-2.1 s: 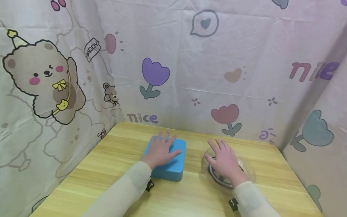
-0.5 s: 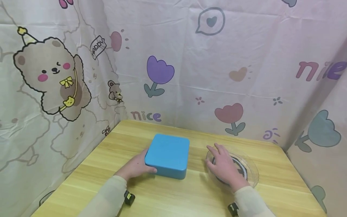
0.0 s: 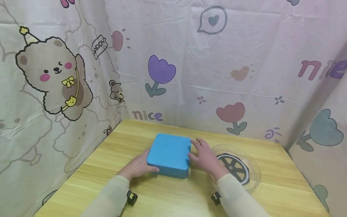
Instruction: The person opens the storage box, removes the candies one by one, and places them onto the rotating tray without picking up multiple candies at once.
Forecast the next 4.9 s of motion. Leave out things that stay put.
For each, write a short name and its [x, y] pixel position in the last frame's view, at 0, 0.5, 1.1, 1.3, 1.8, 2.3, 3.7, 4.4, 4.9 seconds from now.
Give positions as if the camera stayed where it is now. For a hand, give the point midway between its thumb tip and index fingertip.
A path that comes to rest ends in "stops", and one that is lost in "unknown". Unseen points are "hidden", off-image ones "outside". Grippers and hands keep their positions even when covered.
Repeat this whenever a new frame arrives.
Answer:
right hand: [187, 148] [164, 142] [155, 138] [156, 137] [159, 140] [158, 139] [157, 138] [169, 137] [184, 143]

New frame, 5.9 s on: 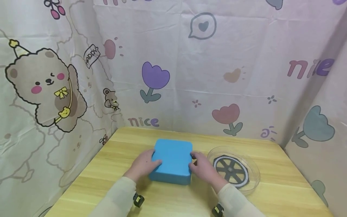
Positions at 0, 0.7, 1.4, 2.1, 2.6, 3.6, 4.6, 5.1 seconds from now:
blue square box lid: [172, 157] [171, 153] [152, 148] [128, 152] [128, 156] [128, 160] stops
left hand: [154, 156] [153, 155] [134, 145] [113, 149] [117, 157] [127, 156] [149, 156] [149, 156]
right hand: [187, 160] [185, 154] [161, 153] [126, 160] [124, 166] [127, 161] [164, 150] [165, 161]

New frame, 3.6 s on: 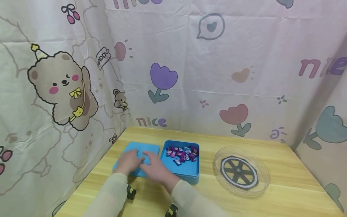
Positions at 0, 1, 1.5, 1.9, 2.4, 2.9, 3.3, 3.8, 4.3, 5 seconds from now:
blue and white wrapped candy: [177, 162] [177, 162] [177, 162] [177, 161] [178, 163] [179, 163] [180, 158] [187, 151] [208, 148] [222, 159]
left hand: [136, 155] [157, 155] stops
right hand: [137, 159] [172, 149] [173, 161] [173, 165] [175, 167] [175, 168] [174, 163] [183, 154] [206, 151] [222, 162]

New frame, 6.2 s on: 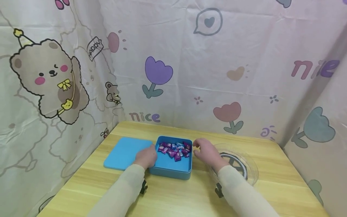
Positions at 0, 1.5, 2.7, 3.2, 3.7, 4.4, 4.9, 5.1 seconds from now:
purple wrapped candy: [177, 157] [176, 158] [177, 154] [196, 142] [217, 147] [218, 151] [217, 150] [219, 153]
right hand: [191, 150] [171, 159] [171, 156] [192, 145] [214, 150] [217, 155] [217, 153] [215, 149]

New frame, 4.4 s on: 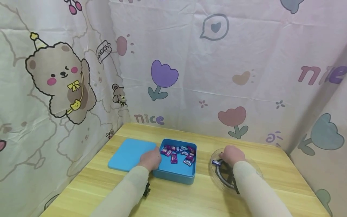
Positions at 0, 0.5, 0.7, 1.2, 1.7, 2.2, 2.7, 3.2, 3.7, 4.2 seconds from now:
purple wrapped candy: [174, 159] [174, 159] [174, 159] [174, 159] [174, 159] [174, 158] [175, 159] [175, 158] [186, 145] [214, 143]
right hand: [221, 159] [221, 157] [219, 153] [201, 148] [178, 152] [168, 158] [170, 163] [170, 161] [183, 150] [213, 147]

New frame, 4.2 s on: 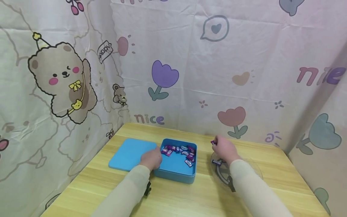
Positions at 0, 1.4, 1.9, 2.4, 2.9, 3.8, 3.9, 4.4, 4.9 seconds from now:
purple wrapped candy: [214, 142] [234, 155] [233, 156] stops
right hand: [213, 147] [234, 158] [234, 157] [216, 146] [188, 148] [183, 159] [182, 158] [180, 158] [182, 151]

